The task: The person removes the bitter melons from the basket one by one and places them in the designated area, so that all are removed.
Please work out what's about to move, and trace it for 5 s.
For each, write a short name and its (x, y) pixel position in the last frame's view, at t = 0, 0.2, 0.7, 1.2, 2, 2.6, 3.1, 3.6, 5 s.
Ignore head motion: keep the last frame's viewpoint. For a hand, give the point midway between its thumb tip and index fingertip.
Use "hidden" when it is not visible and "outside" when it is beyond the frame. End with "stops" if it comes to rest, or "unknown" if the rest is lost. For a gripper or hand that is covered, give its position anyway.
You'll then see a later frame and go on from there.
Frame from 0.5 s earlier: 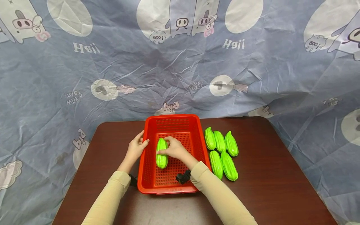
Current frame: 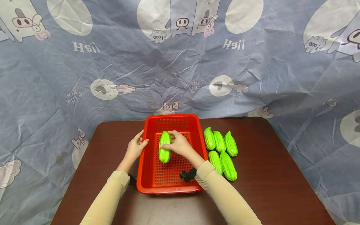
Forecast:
green bitter melon: (165, 147) (167, 145) (172, 140) (180, 137) (194, 136) (205, 136) (216, 137) (225, 140) (243, 156)
right hand: (168, 140) (170, 138) (176, 133) (184, 129) (199, 128) (211, 128) (222, 128) (231, 131) (248, 147)

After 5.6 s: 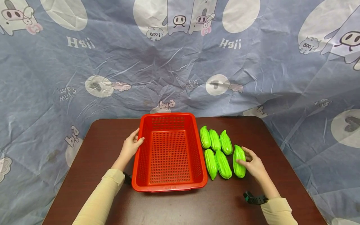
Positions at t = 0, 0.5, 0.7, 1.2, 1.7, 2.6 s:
green bitter melon: (239, 162) (239, 167) (238, 169) (237, 171) stops
right hand: (243, 154) (242, 159) (241, 161) (239, 162) (238, 163) (241, 158)

